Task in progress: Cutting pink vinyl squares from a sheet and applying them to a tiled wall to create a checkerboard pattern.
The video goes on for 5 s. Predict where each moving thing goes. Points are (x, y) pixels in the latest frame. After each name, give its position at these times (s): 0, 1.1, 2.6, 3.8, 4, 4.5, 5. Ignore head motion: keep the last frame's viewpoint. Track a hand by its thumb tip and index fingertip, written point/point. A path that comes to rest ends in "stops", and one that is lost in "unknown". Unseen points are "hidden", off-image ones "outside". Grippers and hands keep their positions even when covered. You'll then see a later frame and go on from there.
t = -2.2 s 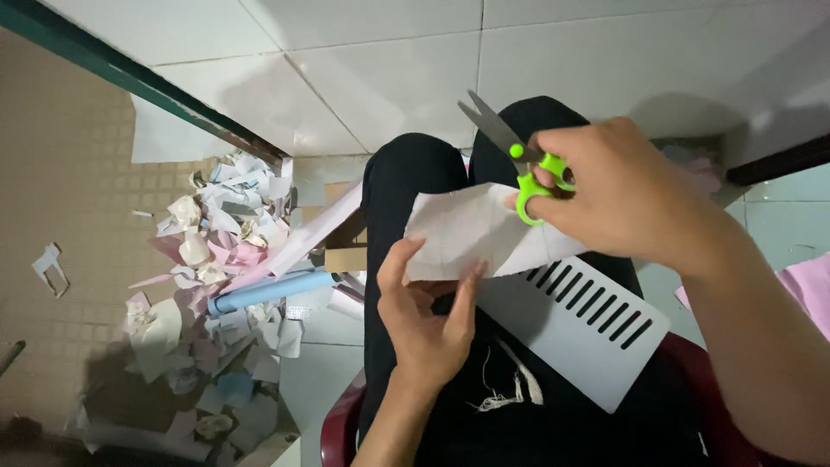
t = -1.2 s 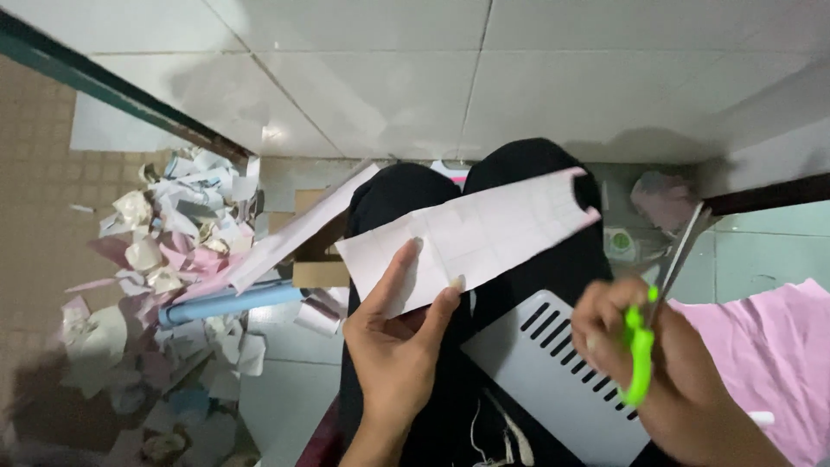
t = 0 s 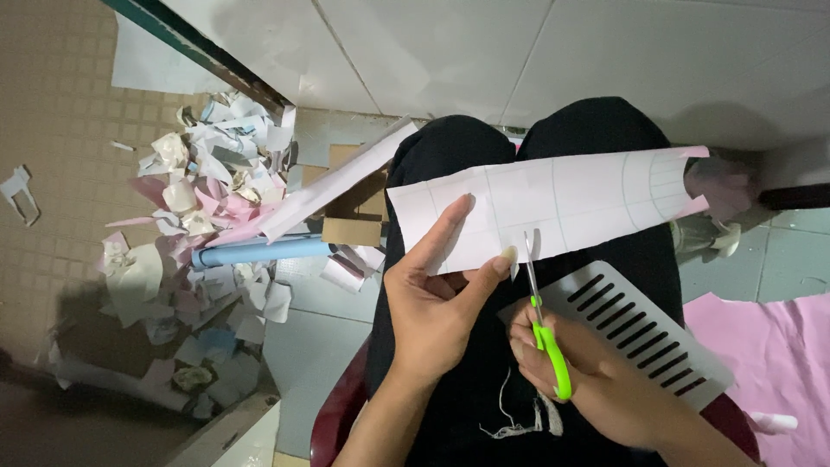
green-handled scissors: (539, 318) (542, 311) (537, 299) (538, 273) (537, 275) (536, 259) (540, 253)
right hand: (512, 336)/(526, 360) (548, 314)/(537, 325) (516, 321)/(531, 347) (512, 296)/(545, 328) (510, 298)/(550, 326) (509, 282)/(516, 299) (518, 269)/(520, 292)

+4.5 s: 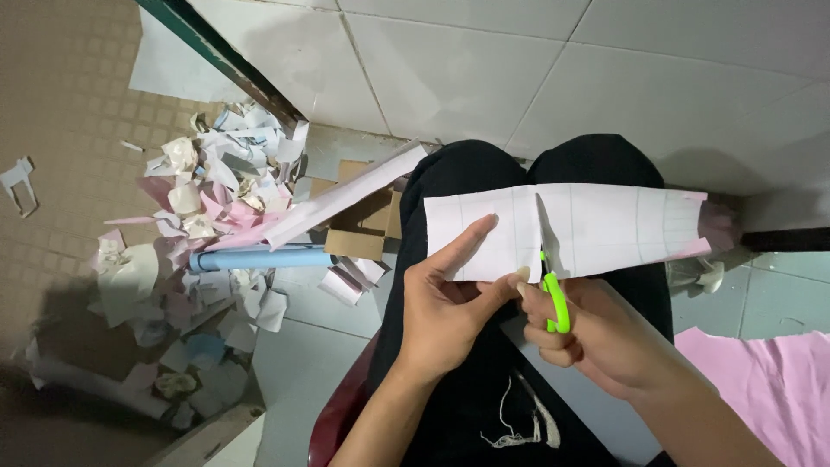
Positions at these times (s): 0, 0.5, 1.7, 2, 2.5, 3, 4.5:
green-handled scissors: (547, 272) (551, 267) (550, 258) (553, 252) (554, 259) (700, 405) (688, 265)
pink vinyl sheet with grid backing: (560, 231) (553, 228) (547, 226) (548, 228) (595, 224) (595, 224) (548, 309)
small pink vinyl square: hidden hidden hidden hidden (486, 241) (307, 241) (336, 308)
left hand: (517, 280)/(495, 218) (520, 281)/(497, 218) (520, 283)/(499, 218) (521, 286)/(500, 222) (521, 290)/(502, 223) (335, 248)/(317, 227) (558, 350)/(542, 287)
right hand: (522, 292)/(528, 308) (531, 281)/(531, 303) (529, 277)/(540, 303) (543, 260)/(553, 299) (535, 264)/(532, 282) (645, 377)/(638, 382) (613, 300)/(636, 302)

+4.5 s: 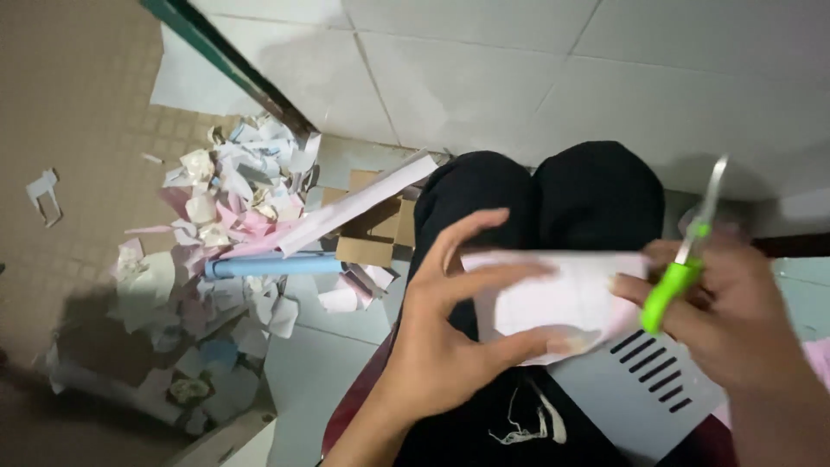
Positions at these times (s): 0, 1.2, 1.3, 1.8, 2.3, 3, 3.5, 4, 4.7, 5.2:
green-handled scissors: (687, 259) (678, 282) (699, 344) (604, 420) (608, 390) (600, 375) (601, 383) (615, 400) (609, 385) (612, 379)
pink vinyl sheet with grid backing: (551, 298) (542, 256) (540, 260) (557, 279) (569, 284) (567, 289) (559, 293) (564, 296) (564, 300) (574, 310)
left hand: (559, 333)/(544, 274) (574, 298)/(524, 224) (570, 309)/(514, 228) (594, 338)/(527, 239) (603, 341)/(546, 241) (602, 347)/(544, 249) (595, 348)/(538, 251) (599, 354)/(541, 254) (602, 360)/(546, 256) (612, 370)/(558, 260)
right hand: (615, 294)/(638, 296) (615, 297)/(602, 307) (644, 370)/(659, 389) (574, 458)/(589, 448) (595, 377)/(605, 383) (602, 370)/(591, 371) (616, 416)/(593, 392) (579, 445)/(602, 424) (564, 422)/(604, 424) (579, 402)/(545, 374)

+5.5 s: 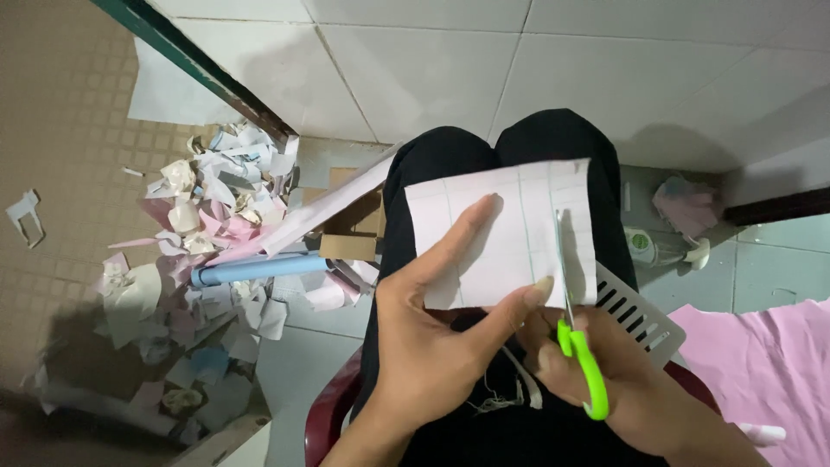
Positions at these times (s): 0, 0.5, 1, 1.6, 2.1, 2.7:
green-handled scissors: (571, 322) (568, 307) (569, 307) (575, 294) (583, 289) (583, 281)
pink vinyl sheet with grid backing: (501, 236) (507, 246) (503, 247) (513, 249) (512, 265) (507, 273)
left hand: (538, 290)/(492, 200) (543, 301)/(501, 212) (543, 305)/(502, 214) (542, 312)/(514, 221) (549, 331)/(523, 234) (552, 339)/(527, 246)
right hand: (548, 329)/(508, 299) (545, 328)/(514, 305) (535, 337)/(523, 287) (533, 317)/(547, 275) (539, 323)/(525, 255) (543, 307)/(531, 264)

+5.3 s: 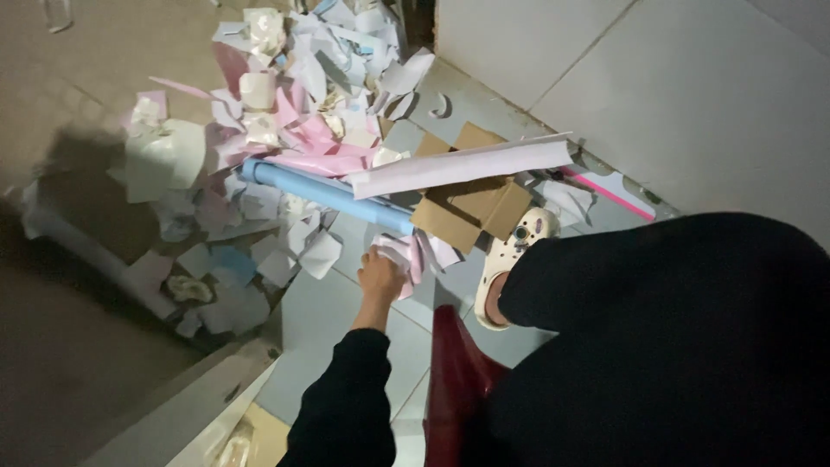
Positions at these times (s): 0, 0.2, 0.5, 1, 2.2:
green-handled scissors: hidden (717, 67) (529, 116) (512, 169) (629, 213)
white slotted plastic scraper: hidden (646, 120) (494, 165) stops
pink vinyl sheet with grid backing: (396, 272) (393, 275) (398, 290) (450, 279) (567, 250)
left hand: (405, 276)/(396, 271) (397, 280)/(388, 277) (399, 290)/(390, 297) (460, 248)/(442, 244) (587, 228)/(551, 181)

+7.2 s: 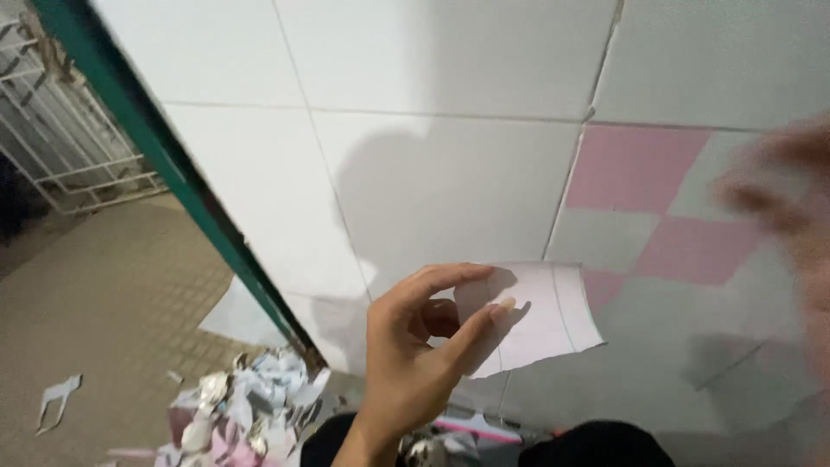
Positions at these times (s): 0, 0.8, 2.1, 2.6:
pink vinyl sheet with grid backing: (532, 315) (506, 307) (493, 322) (509, 320)
left hand: (500, 303)/(495, 276) (487, 287)/(467, 256) (471, 271)/(484, 274) (494, 271)/(515, 272)
right hand: (743, 273)/(698, 162) (512, 267)/(509, 273) (506, 284)/(499, 278) (530, 281)/(517, 302)

